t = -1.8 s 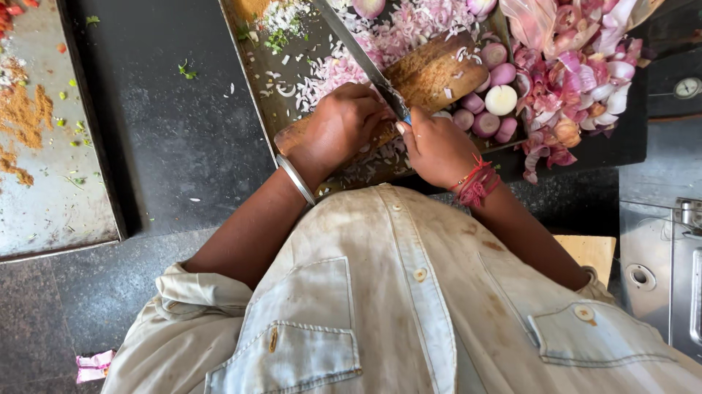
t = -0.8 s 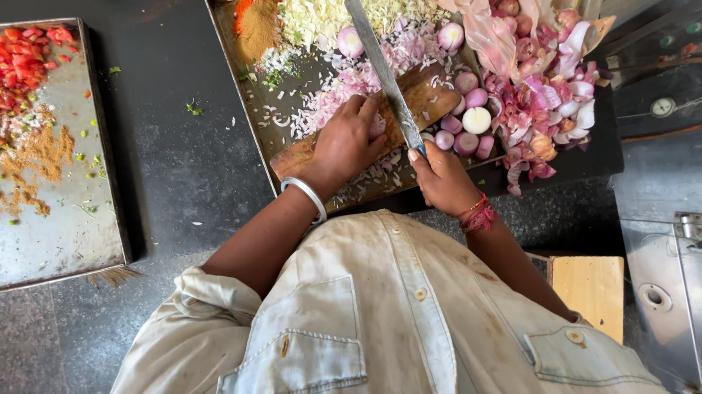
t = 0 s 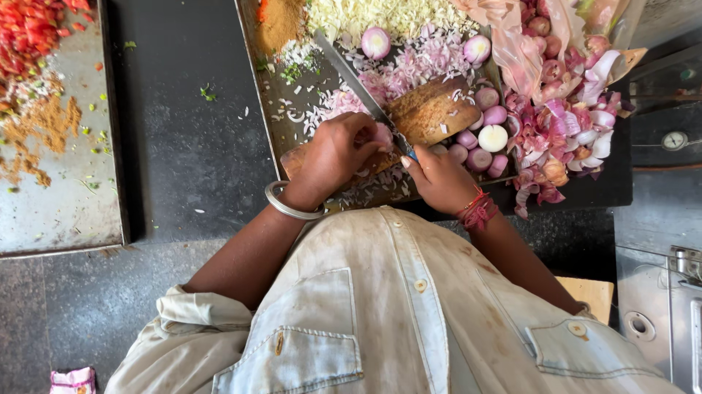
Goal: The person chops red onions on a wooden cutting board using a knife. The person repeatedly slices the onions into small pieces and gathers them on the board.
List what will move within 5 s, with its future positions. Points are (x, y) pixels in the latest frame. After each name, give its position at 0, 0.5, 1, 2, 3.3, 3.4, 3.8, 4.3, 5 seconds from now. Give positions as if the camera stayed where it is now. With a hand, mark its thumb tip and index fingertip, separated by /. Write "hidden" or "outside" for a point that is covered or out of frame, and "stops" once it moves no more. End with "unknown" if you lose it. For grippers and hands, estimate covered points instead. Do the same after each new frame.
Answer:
long knife with blue handle: (364, 94) (373, 91) (372, 91) (400, 83) (349, 98) (359, 93) (405, 82) (394, 90) (366, 101)
partly chopped red onion: (376, 136) (379, 135) (384, 134) (379, 134) (382, 133) (385, 137) (391, 135) (396, 134) (386, 134)
left hand: (382, 146)/(376, 128) (382, 148)/(382, 131) (386, 145)/(384, 135) (381, 144)/(378, 132) (371, 142)/(372, 137) (371, 143)/(372, 138) (376, 148)/(395, 116) (386, 150)/(386, 133) (380, 140)/(380, 136)
right hand: (403, 159)/(413, 157) (410, 157)/(419, 155) (400, 158)/(409, 157) (410, 153)/(421, 152) (393, 158)/(407, 159) (396, 155)/(407, 155) (427, 147)/(438, 151) (423, 159)/(428, 158) (400, 162)/(412, 161)

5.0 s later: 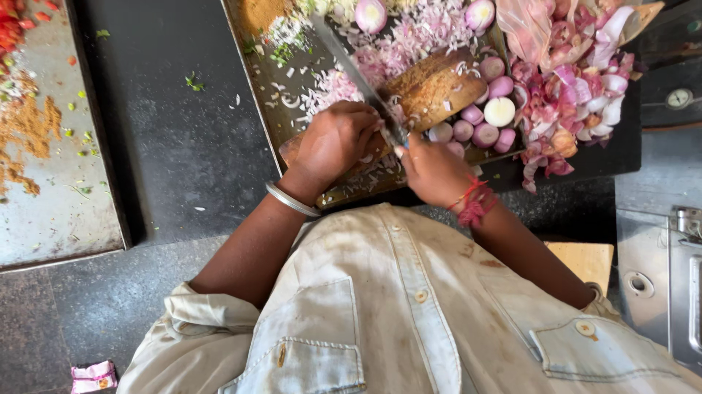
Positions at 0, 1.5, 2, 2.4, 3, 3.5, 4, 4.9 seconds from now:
long knife with blue handle: (360, 82) (347, 79) (353, 78) (363, 74) (399, 71) (369, 75) (363, 75) (376, 106)
partly chopped red onion: (383, 119) (390, 115) (387, 111) (385, 116) (394, 116) (391, 119) (389, 115) (412, 96)
left hand: (377, 127)/(377, 122) (371, 124)/(367, 122) (371, 125)/(365, 125) (371, 126)/(368, 118) (387, 119)/(388, 102) (385, 122)/(384, 118) (378, 119)/(377, 115) (362, 128)/(331, 90)
right hand: (400, 148)/(413, 146) (392, 142)/(407, 143) (391, 144)/(407, 146) (406, 143)/(419, 144) (428, 149)/(439, 148) (410, 141)/(422, 138) (407, 139)/(421, 136) (432, 171)/(439, 156)

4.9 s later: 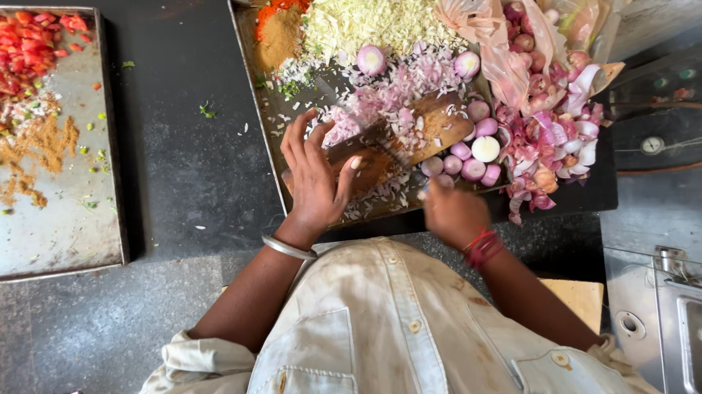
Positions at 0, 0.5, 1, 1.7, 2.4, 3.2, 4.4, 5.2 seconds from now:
long knife with blue handle: (371, 134) (381, 141) (428, 55) (414, 76) (377, 105) (365, 108) (357, 101) (347, 114)
peeled red onion: (371, 60) (371, 60) (347, 73) (336, 154) (374, 147) (382, 152) (385, 142) (386, 150)
left hand: (357, 155)/(329, 120) (355, 150)/(326, 116) (346, 92)/(345, 63) (346, 172)/(338, 141) (371, 162)/(367, 152) (367, 159)/(364, 151) (376, 160)/(367, 148) (376, 164)/(368, 154)
right hand: (423, 196)/(430, 183) (438, 187)/(445, 175) (463, 135)/(474, 128) (434, 169)/(429, 172) (415, 172)/(426, 156) (400, 168)/(407, 157) (398, 164)/(402, 156) (388, 177)/(397, 172)

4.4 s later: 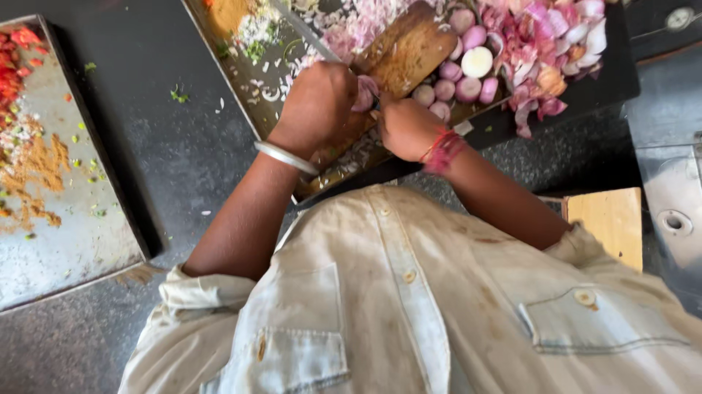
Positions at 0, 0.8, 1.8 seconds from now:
long knife with blue handle: (327, 55) (320, 72) (317, 60)
right hand: (386, 116)/(390, 105) (379, 131)/(388, 124) (364, 124)/(377, 124)

